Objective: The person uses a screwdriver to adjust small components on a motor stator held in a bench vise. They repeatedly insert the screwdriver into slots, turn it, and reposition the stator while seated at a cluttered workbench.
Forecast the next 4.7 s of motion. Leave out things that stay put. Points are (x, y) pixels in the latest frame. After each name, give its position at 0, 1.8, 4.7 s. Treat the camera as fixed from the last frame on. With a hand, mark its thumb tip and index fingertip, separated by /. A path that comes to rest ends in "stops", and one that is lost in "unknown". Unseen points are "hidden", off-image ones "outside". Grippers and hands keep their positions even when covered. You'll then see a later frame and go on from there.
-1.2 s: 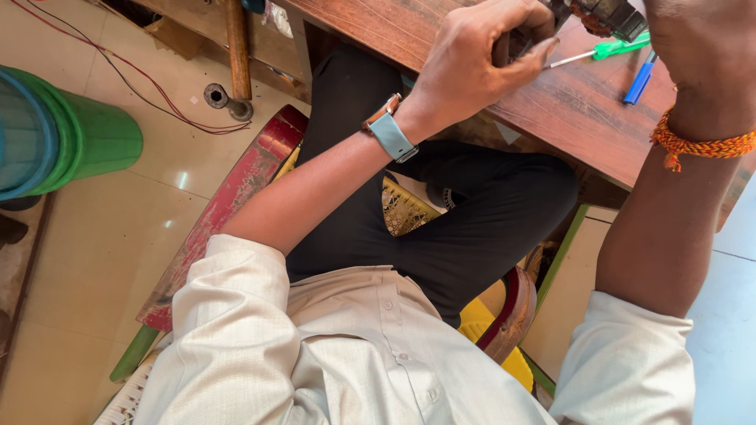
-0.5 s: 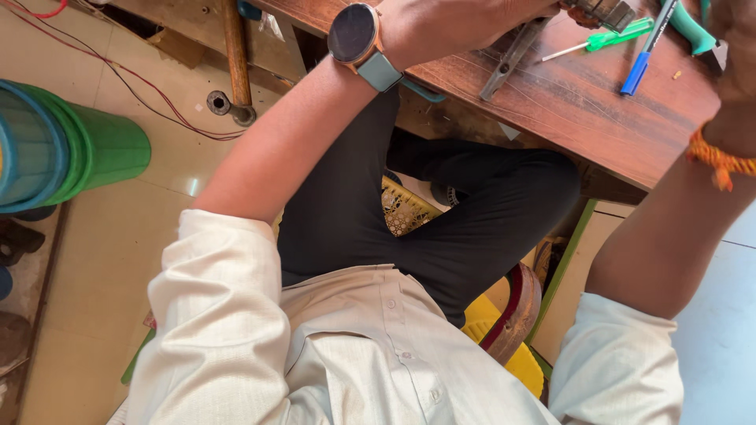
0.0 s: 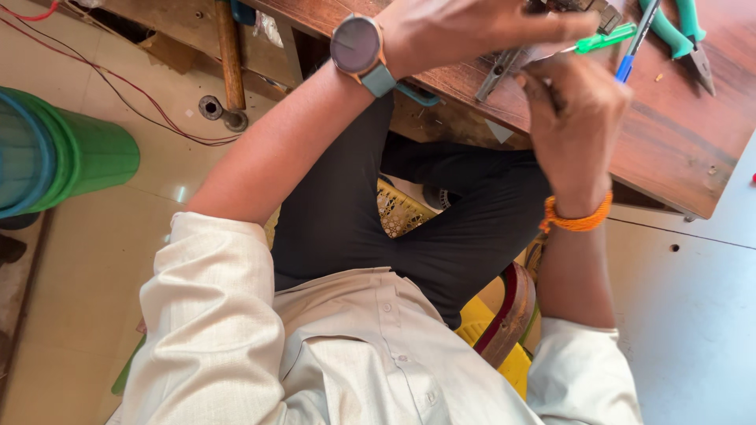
left hand: (525, 22)/(571, 14) (529, 50)/(543, 37) (539, 39)/(548, 26)
right hand: (529, 72)/(536, 75) (538, 90)/(546, 90) (535, 90)/(534, 83)

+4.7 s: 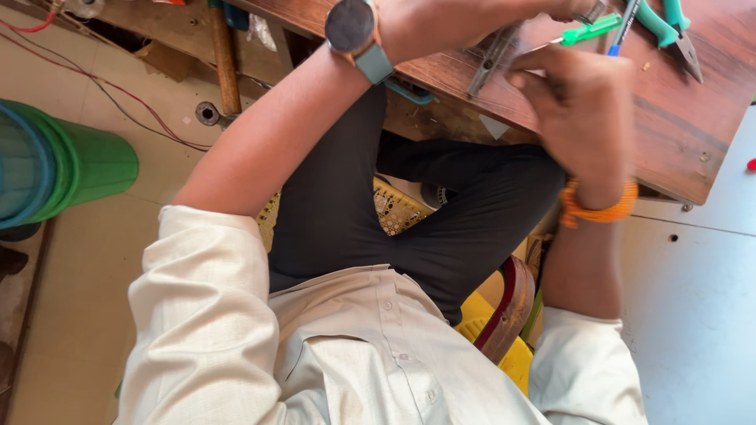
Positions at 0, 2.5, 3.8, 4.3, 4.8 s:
motor stator with copper windings: (579, 8) (575, 3) hidden hidden (547, 5)
left hand: (528, 28)/(536, 15) (542, 10)/outside unknown
right hand: (526, 79)/(524, 71) (557, 41)/(555, 34) unknown

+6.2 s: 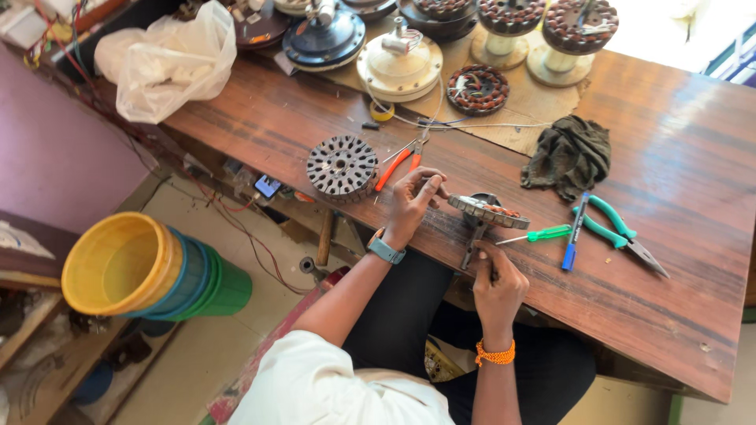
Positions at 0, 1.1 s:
motor stator with copper windings: (488, 211) (461, 214)
left hand: (435, 177)/(443, 179) (436, 254)/(461, 241)
right hand: (486, 253)/(482, 244) (446, 261)/(451, 259)

